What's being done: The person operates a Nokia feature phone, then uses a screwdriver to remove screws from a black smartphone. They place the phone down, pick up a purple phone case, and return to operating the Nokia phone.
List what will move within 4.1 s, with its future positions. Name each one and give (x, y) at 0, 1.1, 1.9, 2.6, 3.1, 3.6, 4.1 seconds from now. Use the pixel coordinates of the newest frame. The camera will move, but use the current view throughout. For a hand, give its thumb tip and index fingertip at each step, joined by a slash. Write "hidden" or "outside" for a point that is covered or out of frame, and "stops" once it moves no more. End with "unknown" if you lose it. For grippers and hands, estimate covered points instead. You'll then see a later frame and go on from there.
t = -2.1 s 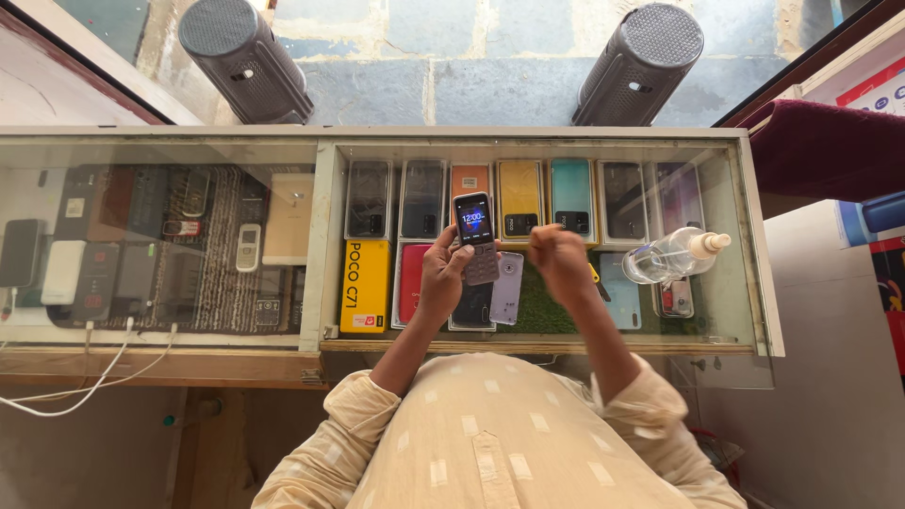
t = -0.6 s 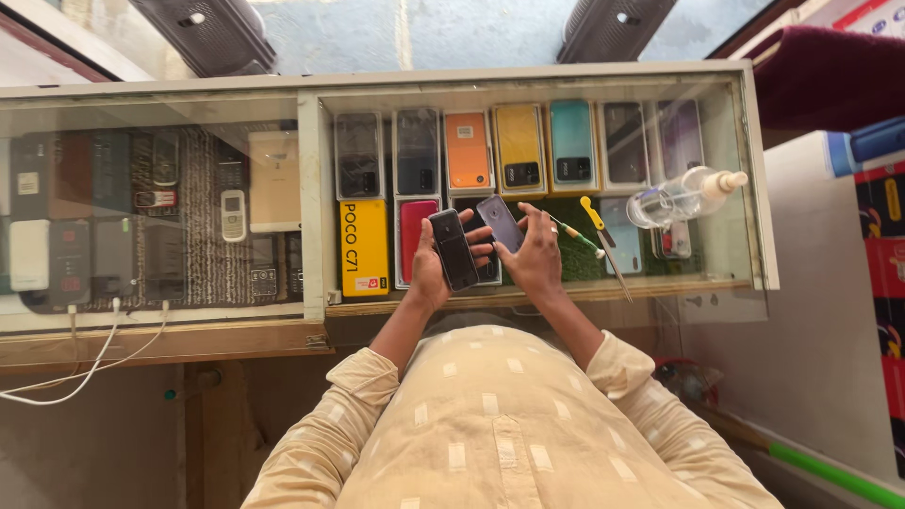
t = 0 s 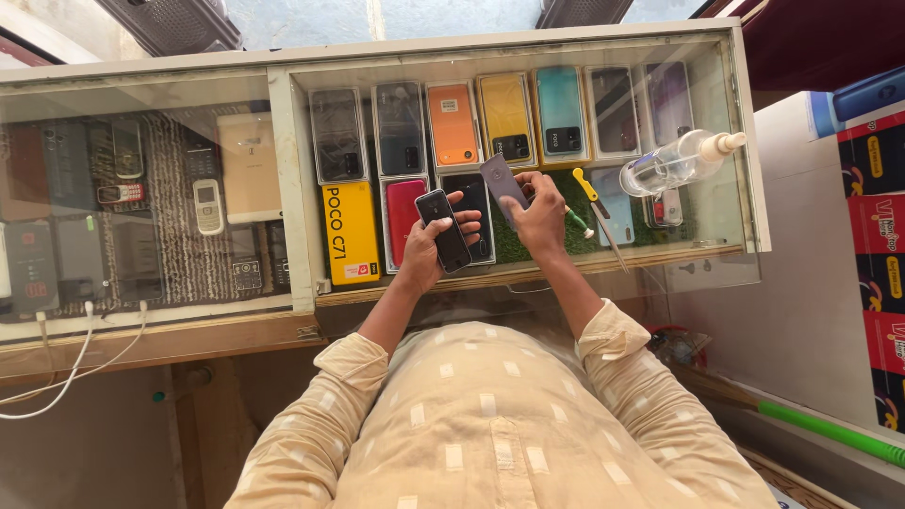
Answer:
Nokia feature phone with black back: (443, 230) outside outside outside outside outside outside
purple phone back cover: (503, 188) outside stops
green-handled screwdriver: (575, 219) (575, 219) (575, 219) (575, 219) outside outside outside
left hand: (450, 208)/(461, 178) outside outside outside outside outside outside
right hand: (490, 185)/(507, 160) outside outside outside outside outside outside

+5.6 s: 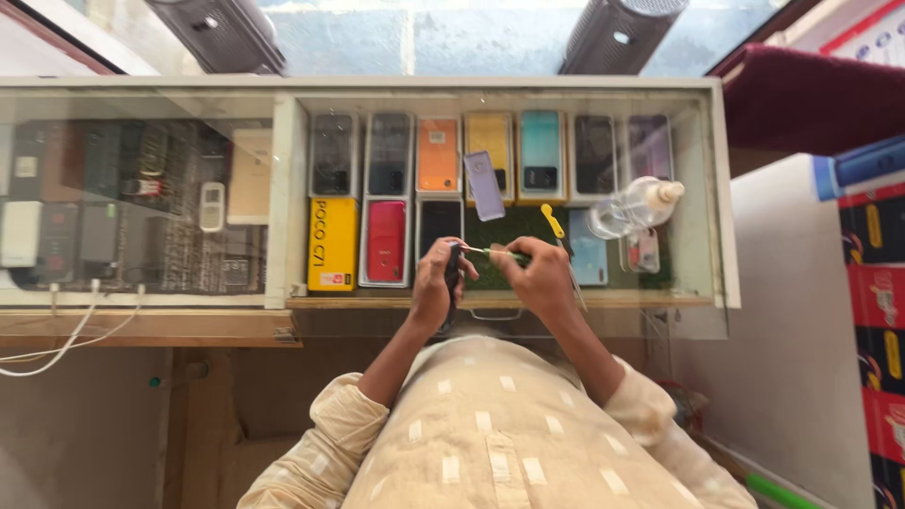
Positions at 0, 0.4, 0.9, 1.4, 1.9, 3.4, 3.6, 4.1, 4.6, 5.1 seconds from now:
Nokia feature phone with black back: (451, 280) (448, 266) (469, 259) (478, 247) (447, 242) (519, 300) (520, 301) (514, 295) (511, 282) (514, 285)
green-handled screwdriver: (501, 254) (491, 241) (516, 233) (526, 219) (520, 224) (575, 247) (568, 287) (570, 291) (559, 283) (560, 287)
left hand: (441, 241)/(465, 247) (439, 229)/(462, 239) (461, 223)/(481, 231) (491, 218)/(497, 222) (429, 210)/(453, 214) (528, 259)/(549, 256) (530, 263)/(545, 260) (529, 273)/(530, 263) stops
right hand: (495, 245)/(503, 249) (490, 235)/(496, 239) (510, 228)/(515, 227) (530, 213)/(531, 211) (516, 228)/(518, 221) (569, 254)/(569, 235) (564, 289)/(573, 278) (564, 294)/(570, 288) (558, 276)/(563, 277) (561, 282)/(570, 287)

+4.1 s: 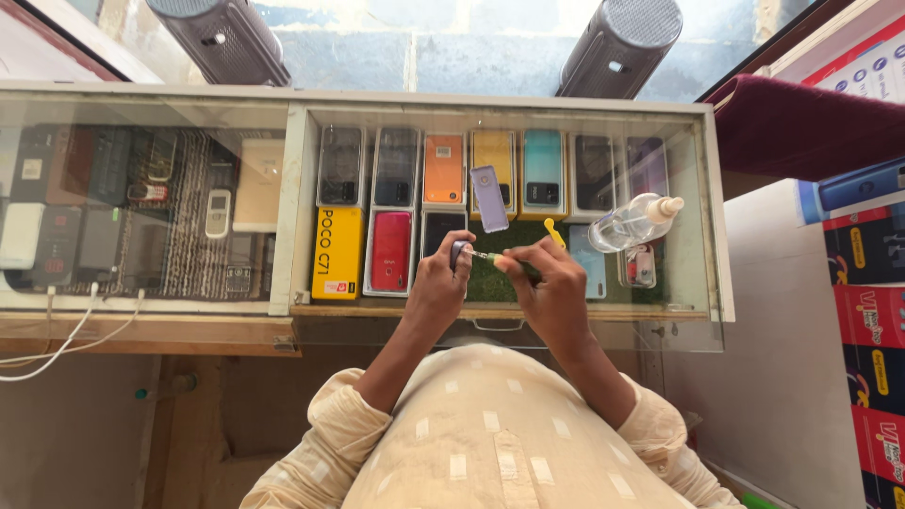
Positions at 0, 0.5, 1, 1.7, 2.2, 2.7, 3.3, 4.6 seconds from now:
Nokia feature phone with black back: (457, 271) (458, 262) (461, 265) (459, 259) (454, 259) (449, 267) (423, 262) (458, 281)
green-handled screwdriver: (506, 262) (501, 259) (505, 264) (501, 255) (497, 258) (531, 249) (503, 287) (498, 275)
left hand: (470, 248)/(473, 240) (468, 248)/(472, 248) (472, 249)/(477, 249) (468, 247)/(470, 245) (463, 245)/(467, 246) (453, 232)/(460, 248) (429, 281)/(438, 230) (414, 249)/(463, 256)
right hand: (500, 264)/(506, 258) (499, 251)/(506, 254) (505, 258)/(515, 264) (498, 254)/(502, 253) (494, 251)/(501, 254) (521, 253)/(517, 235) (493, 288)/(497, 282) (474, 271)/(478, 272)

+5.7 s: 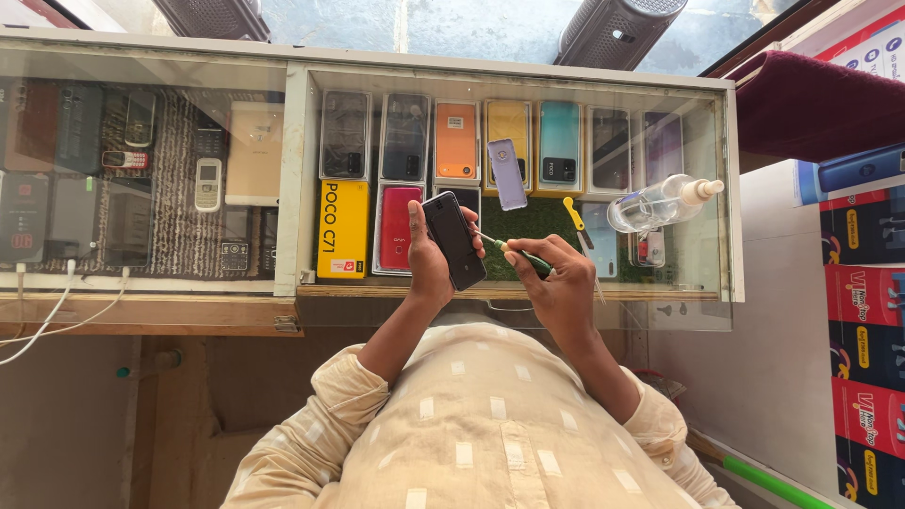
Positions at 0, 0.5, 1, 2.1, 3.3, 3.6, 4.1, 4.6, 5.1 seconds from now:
Nokia feature phone with black back: (454, 240) (449, 250) (445, 259) (465, 259) (447, 263) (433, 270) (434, 269) (437, 263) (438, 253)
green-handled screwdriver: (516, 253) (495, 253) (489, 264) (503, 270) (511, 258) (499, 246) (481, 256) (503, 250) (491, 241)
left hand: (406, 204)/(469, 218) (425, 219)/(462, 240) (456, 244)/(461, 255) (479, 249)/(478, 260) (459, 242)/(464, 220) (409, 218)/(450, 232) (414, 220)/(451, 240) (416, 214)/(452, 234) (422, 204)/(456, 226)
right hand: (508, 255)/(511, 244) (490, 255)/(497, 252) (482, 262)/(496, 266) (501, 265)/(509, 266) (507, 264)/(508, 250) (492, 250)/(499, 237) (474, 258)/(477, 246) (495, 243)/(499, 242) (484, 239)/(491, 231)

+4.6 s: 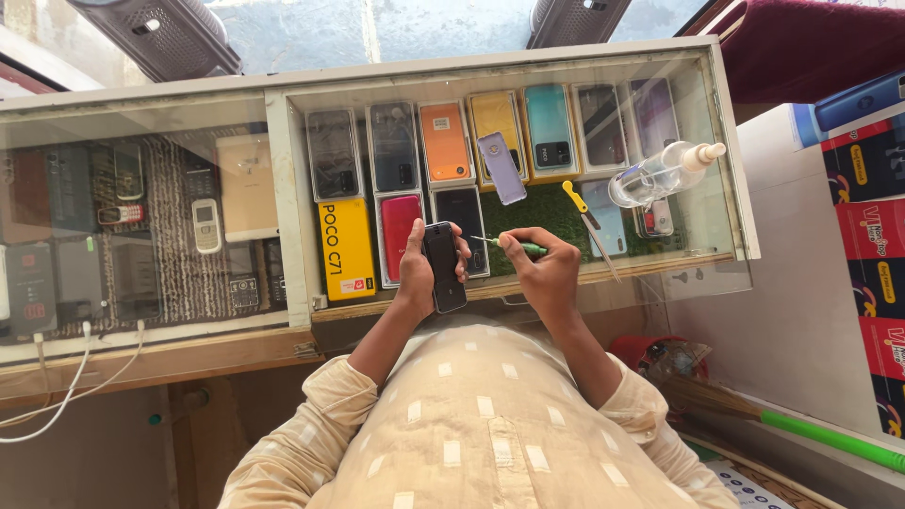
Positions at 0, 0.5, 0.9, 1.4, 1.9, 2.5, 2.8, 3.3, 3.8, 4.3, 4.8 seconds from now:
Nokia feature phone with black back: (444, 267) (443, 257) (448, 255) (448, 265) (450, 264) (454, 263) (452, 261) (452, 258) (451, 254) (440, 241) (416, 247)
green-handled screwdriver: (511, 245) (496, 237) (497, 230) (488, 241) (489, 239) (494, 239) (492, 238) (491, 236) (493, 234) (474, 230) (458, 236)
left hand: (415, 220)/(455, 235) (419, 209)/(458, 226) (437, 214)/(461, 230) (439, 223)/(462, 246) (440, 220)/(462, 245) (444, 220)/(465, 245) (443, 217)/(464, 241) (446, 214)/(464, 241) (451, 214)/(464, 235) (455, 211)/(450, 211) (428, 216)/(426, 218)
right hand: (501, 239)/(505, 236) (489, 236)/(495, 227) (488, 235)/(498, 222) (478, 239)/(488, 236) (484, 235)/(490, 233) (488, 235)/(495, 232) (486, 234)/(494, 231) (482, 235)/(492, 232) (489, 230)/(497, 233) (487, 226)/(479, 232) (498, 247)/(497, 242)

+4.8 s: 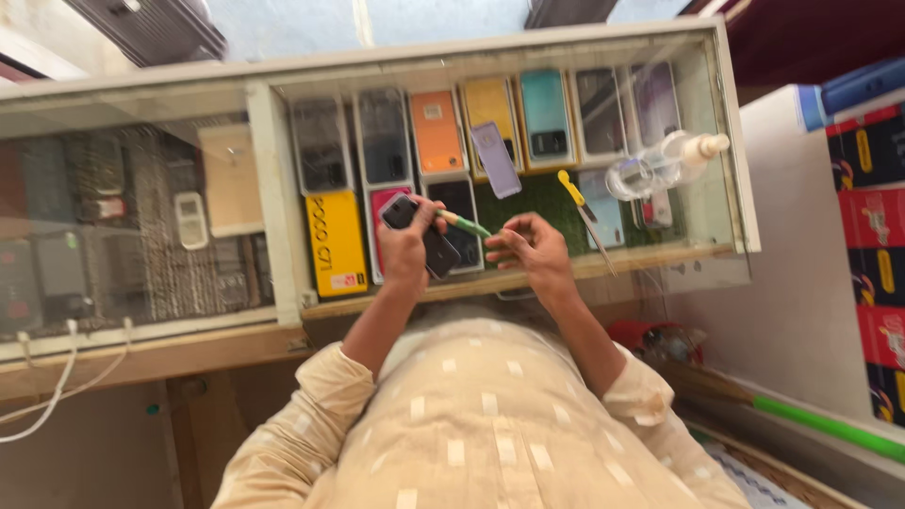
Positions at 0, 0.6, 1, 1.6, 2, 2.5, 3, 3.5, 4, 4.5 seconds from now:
Nokia feature phone with black back: (420, 236) (434, 255) (412, 274) (428, 293) (458, 304) (463, 306) (454, 295) (446, 296) (442, 270) (437, 266)
green-handled screwdriver: (464, 223) (471, 240) (523, 226) (507, 224) (480, 239) (492, 252) (501, 249) (496, 279) (477, 267) (475, 261)
left hand: (433, 203)/(430, 204) (447, 221)/(444, 223) (385, 231)/(411, 232) (387, 237)/(443, 238) (427, 235)/(486, 234) (433, 235)/(493, 242) (467, 253)/(485, 241) (457, 257)/(474, 246) (453, 250)/(460, 246) (449, 248)/(456, 251)
right hand: (506, 235)/(505, 231) (474, 243)/(474, 237) (520, 238)/(522, 222) (490, 228)/(496, 226) (470, 259)/(472, 256) (476, 267)/(470, 254) (503, 253)/(504, 241) (492, 280)/(493, 270) (476, 268)/(481, 262) (470, 259)/(479, 261)

